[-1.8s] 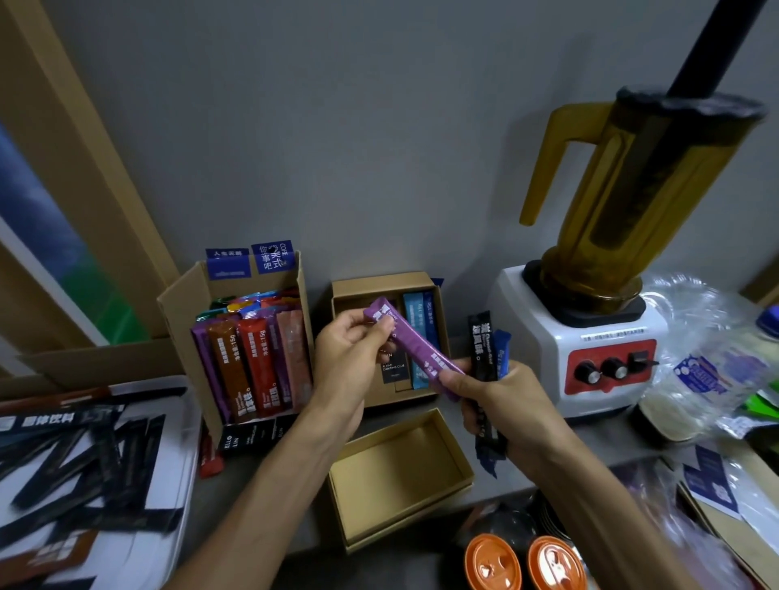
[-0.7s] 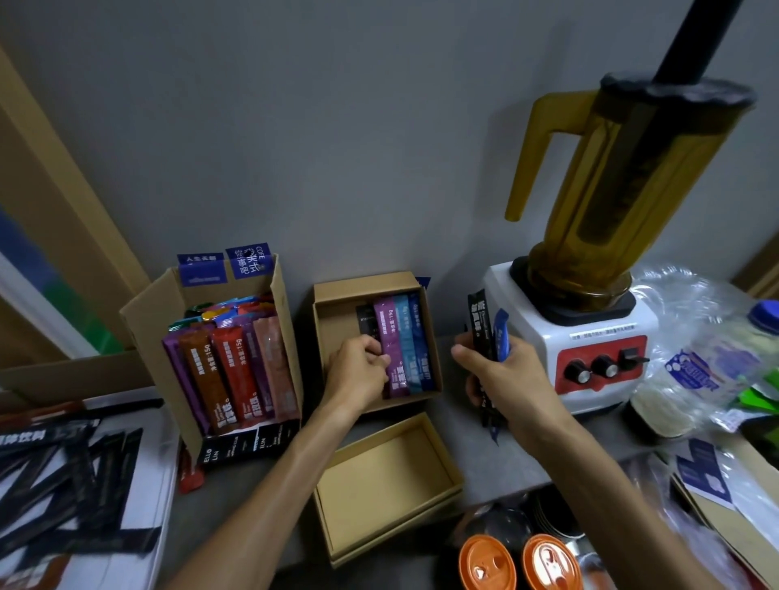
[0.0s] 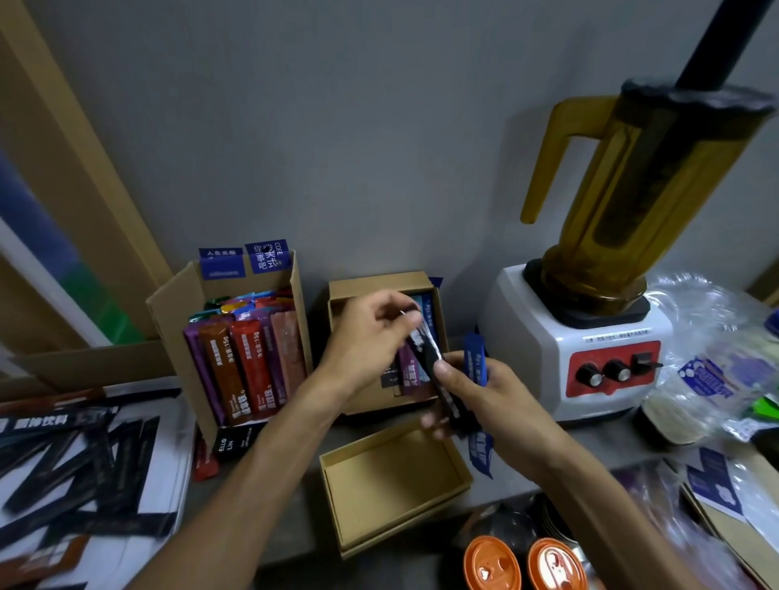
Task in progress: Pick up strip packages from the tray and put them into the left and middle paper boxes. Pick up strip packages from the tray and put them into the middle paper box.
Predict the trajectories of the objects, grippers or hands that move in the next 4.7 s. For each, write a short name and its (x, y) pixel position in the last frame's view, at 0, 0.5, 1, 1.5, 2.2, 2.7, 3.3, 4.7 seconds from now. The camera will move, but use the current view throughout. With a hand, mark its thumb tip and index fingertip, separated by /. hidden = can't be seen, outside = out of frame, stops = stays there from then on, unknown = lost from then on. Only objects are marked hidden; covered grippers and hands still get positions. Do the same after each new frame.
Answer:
black stick packet: (437, 371) (428, 360) (389, 345) stops
blue stick packet: (478, 401) (504, 378) (499, 395) (500, 395) (439, 360) (417, 365) (375, 342) hidden
brown stick packet: (34, 563) (34, 563) (34, 563) (34, 563) (34, 563) (34, 563) (34, 563) outside
left hand: (418, 312)/(420, 307) (414, 363)/(419, 343) (387, 348)/(385, 339) (400, 358)/(393, 315) (396, 366)/(403, 366) (395, 363)/(399, 332) (375, 359)/(367, 334) outside
right hand: (439, 365)/(422, 369) (463, 346)/(457, 361) (473, 351)/(464, 363) (481, 348)/(467, 362) (477, 333)/(461, 346) (441, 360)/(450, 342) (446, 367)/(447, 350) outside

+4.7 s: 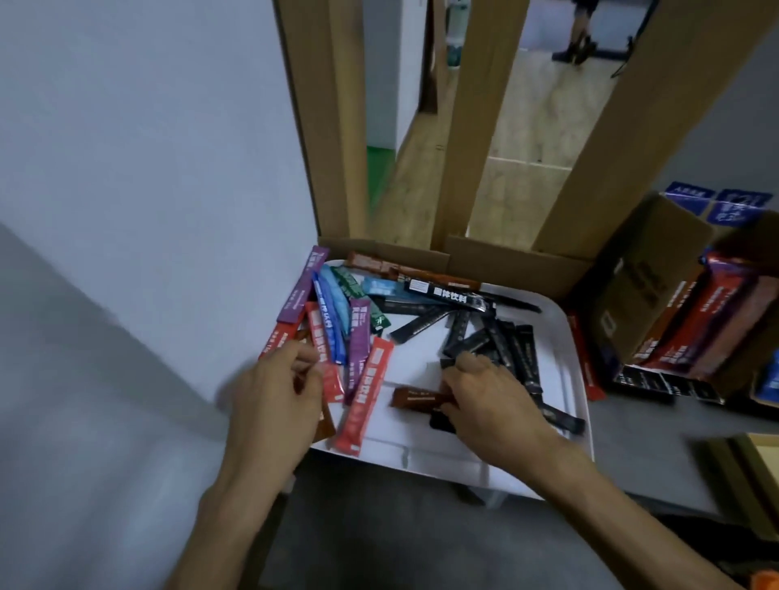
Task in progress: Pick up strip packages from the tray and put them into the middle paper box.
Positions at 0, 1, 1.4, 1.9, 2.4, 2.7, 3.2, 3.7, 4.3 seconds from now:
brown stick packet: (323, 420) (284, 346) (276, 346) (392, 323) (581, 311) (778, 379) outside outside outside
light blue stick packet: (337, 298) (337, 298) (380, 301) (453, 306) (654, 368) outside outside outside outside
red stick packet: (323, 353) (323, 353) (344, 346) (483, 380) outside outside outside outside outside
blue stick packet: (329, 319) (329, 319) (348, 292) (519, 325) outside outside outside outside outside
purple stick packet: (358, 347) (347, 383) (372, 377) (506, 437) outside outside hidden hidden hidden
red stick packet: (364, 395) (347, 308) (408, 349) (526, 428) outside outside outside outside outside
brown stick packet: (426, 400) (379, 328) (360, 298) (533, 346) outside outside outside outside outside
left hand: (326, 364)/(321, 360) (291, 370)/(271, 349) (287, 371)/(267, 346) (400, 333)/(405, 320) (646, 341)/(635, 341) outside outside outside outside
right hand: (442, 401)/(442, 387) (299, 332)/(360, 319) (335, 327)/(353, 333) (465, 359)/(465, 370) outside/(718, 454) outside outside outside outside

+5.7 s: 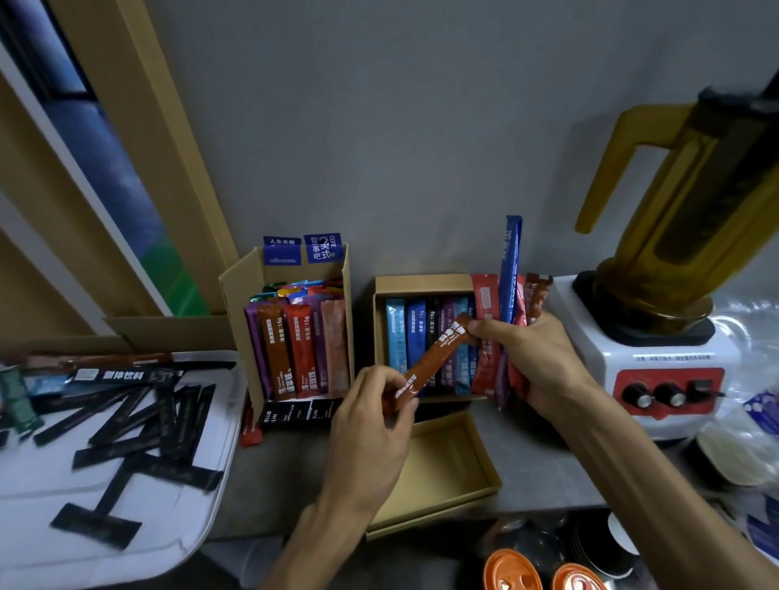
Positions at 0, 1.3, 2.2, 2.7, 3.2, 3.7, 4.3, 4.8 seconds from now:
brown stick packet: (431, 361) (517, 338) (400, 360) (394, 316) (391, 335) stops
red stick packet: (486, 335) (562, 312) (543, 375) (527, 378) (450, 377) (450, 385) (438, 385) (442, 367)
blue stick packet: (509, 277) (591, 254) (559, 330) (561, 324) (534, 321) (524, 318) (526, 315) (538, 318)
purple stick packet: (502, 380) (574, 364) (551, 408) (538, 434) (497, 415) (502, 427) (507, 414) (525, 419)
red stick packet: (521, 310) (600, 290) (576, 368) (566, 373) (530, 384) (527, 396) (536, 380) (552, 373)
brown stick packet: (537, 300) (622, 281) (596, 348) (583, 348) (555, 343) (546, 345) (556, 336) (572, 338)
left hand: (418, 398)/(409, 390) (408, 364)/(407, 333) (405, 297)/(410, 295) (392, 353)/(405, 333) (438, 404)/(444, 405) (442, 419)/(440, 418) (423, 402)/(427, 396) (401, 372)/(405, 359)
right hand: (469, 320)/(483, 309) (544, 297)/(565, 278) (522, 367)/(542, 346) (515, 362)/(518, 350) (486, 344)/(482, 348) (483, 345)/(474, 356) (482, 357)/(491, 346) (497, 364)/(507, 353)

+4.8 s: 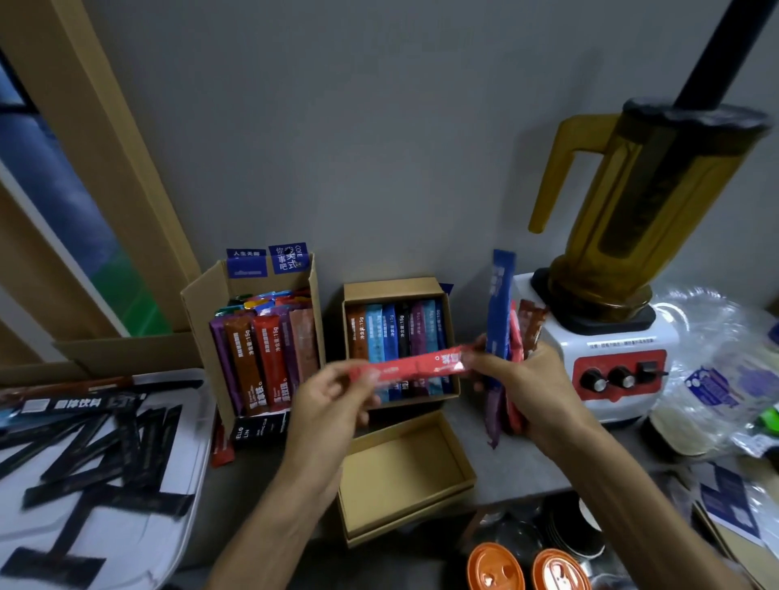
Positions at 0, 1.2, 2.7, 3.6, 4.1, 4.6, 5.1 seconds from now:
red stick packet: (411, 367) (445, 338) (439, 332) stops
blue stick packet: (499, 314) (502, 360) (419, 350) (420, 357) stops
purple stick packet: (493, 411) (528, 438) (492, 419) (492, 401) (456, 405) (415, 341) (412, 341)
red stick packet: (515, 365) (533, 395) (471, 354) (490, 370) (479, 408) (503, 387) (481, 333)
brown stick packet: (531, 331) (547, 373) (483, 346) (495, 340) (469, 347) (507, 375) (497, 309)
left hand: (373, 375)/(376, 363) (444, 370)/(432, 309) (419, 344)/(413, 334) (426, 352)/(420, 322) (430, 337)/(425, 333) (382, 320)/(387, 335) (404, 355)/(404, 341)
right hand: (464, 360)/(473, 349) (497, 373)/(493, 391) (459, 363)/(464, 362) (456, 354)/(460, 357) (425, 372)/(419, 375) (460, 364)/(464, 368) (439, 316)/(446, 316)

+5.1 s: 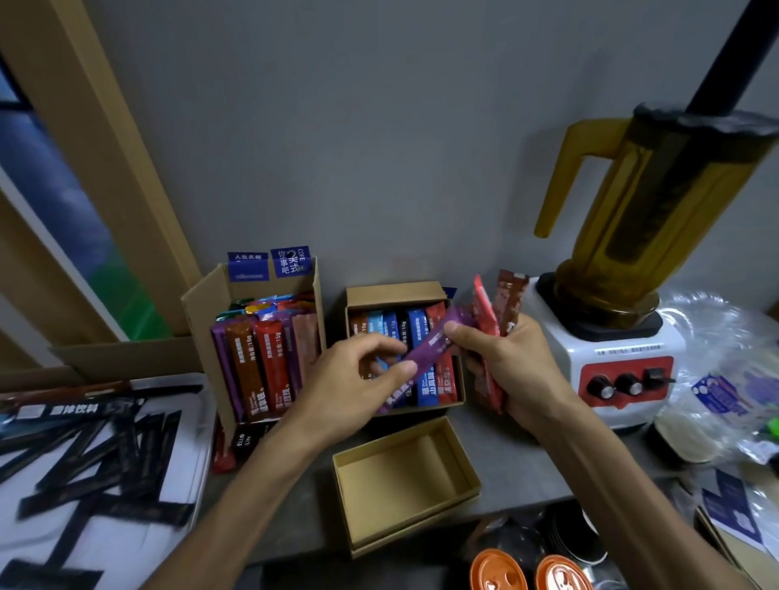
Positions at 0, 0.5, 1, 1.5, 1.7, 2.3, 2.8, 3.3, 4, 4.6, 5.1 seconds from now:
purple stick packet: (426, 353) (404, 356) (402, 341) stops
red stick packet: (489, 341) (497, 377) (485, 384) (431, 359) (420, 343) (405, 374) (406, 345) (395, 343) (384, 338) stops
brown stick packet: (505, 316) (510, 371) (510, 355) (486, 399) (499, 396) (482, 315) (435, 285) (444, 286) (441, 334) (385, 345) (416, 352)
left hand: (410, 362)/(410, 347) (399, 339)/(395, 325) (416, 384)/(403, 320) (414, 304)/(409, 313) (392, 303)/(392, 311) (410, 365)/(405, 344) (387, 371)/(385, 360) (395, 381)/(399, 329) (419, 372)/(413, 357) (387, 387)/(376, 382) (418, 390)/(393, 379)
right hand: (446, 323)/(453, 322) (476, 352)/(469, 364) (485, 353)/(468, 362) (447, 376)/(437, 371) (466, 356)/(456, 372) (433, 329)/(439, 314) (407, 296)/(410, 302) (422, 290)/(418, 299) (450, 299)/(423, 306) (408, 306)/(411, 314) (433, 318)/(425, 329)

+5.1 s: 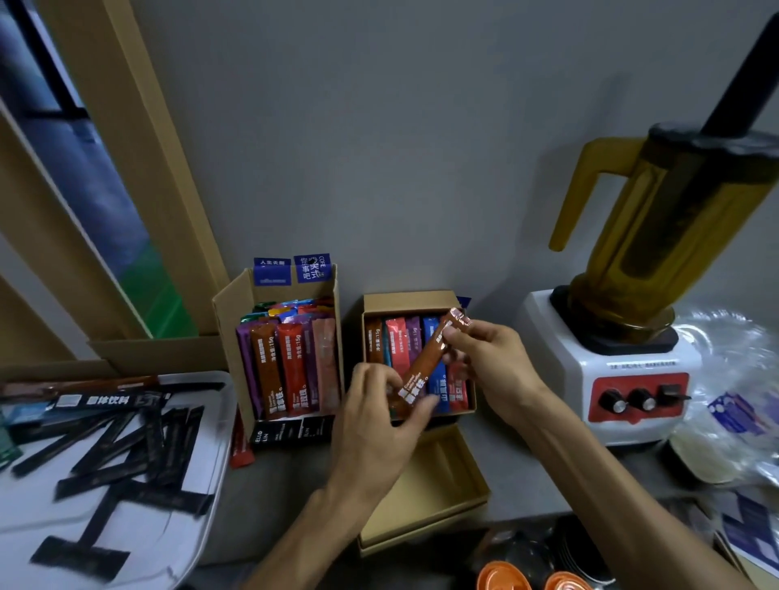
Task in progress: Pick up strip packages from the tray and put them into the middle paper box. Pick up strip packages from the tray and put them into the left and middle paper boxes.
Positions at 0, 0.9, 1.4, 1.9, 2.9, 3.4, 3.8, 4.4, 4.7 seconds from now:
brown stick packet: (430, 359) (383, 362) (354, 373) hidden hidden hidden hidden hidden hidden
green stick packet: outside outside outside outside (24, 389) (39, 368) (71, 373) (3, 401) (5, 402)
black stick packet with white lettering: (107, 399) (107, 399) (107, 399) (100, 403) outside (43, 381) (75, 385) (19, 410) (20, 412)
light blue stick packet: hidden hidden (24, 412) (24, 412) outside (37, 395) (72, 398) (18, 422) (21, 423)
left hand: (430, 396)/(406, 384) (382, 404)/(387, 379) (38, 522)/(50, 510) outside outside outside outside outside outside
right hand: (447, 327)/(439, 337) (388, 357)/(381, 338) (194, 471)/(177, 475) (104, 417)/(119, 401) outside (44, 402)/(60, 381) (99, 393)/(93, 389) (29, 413)/(32, 390) (51, 400)/(33, 382)

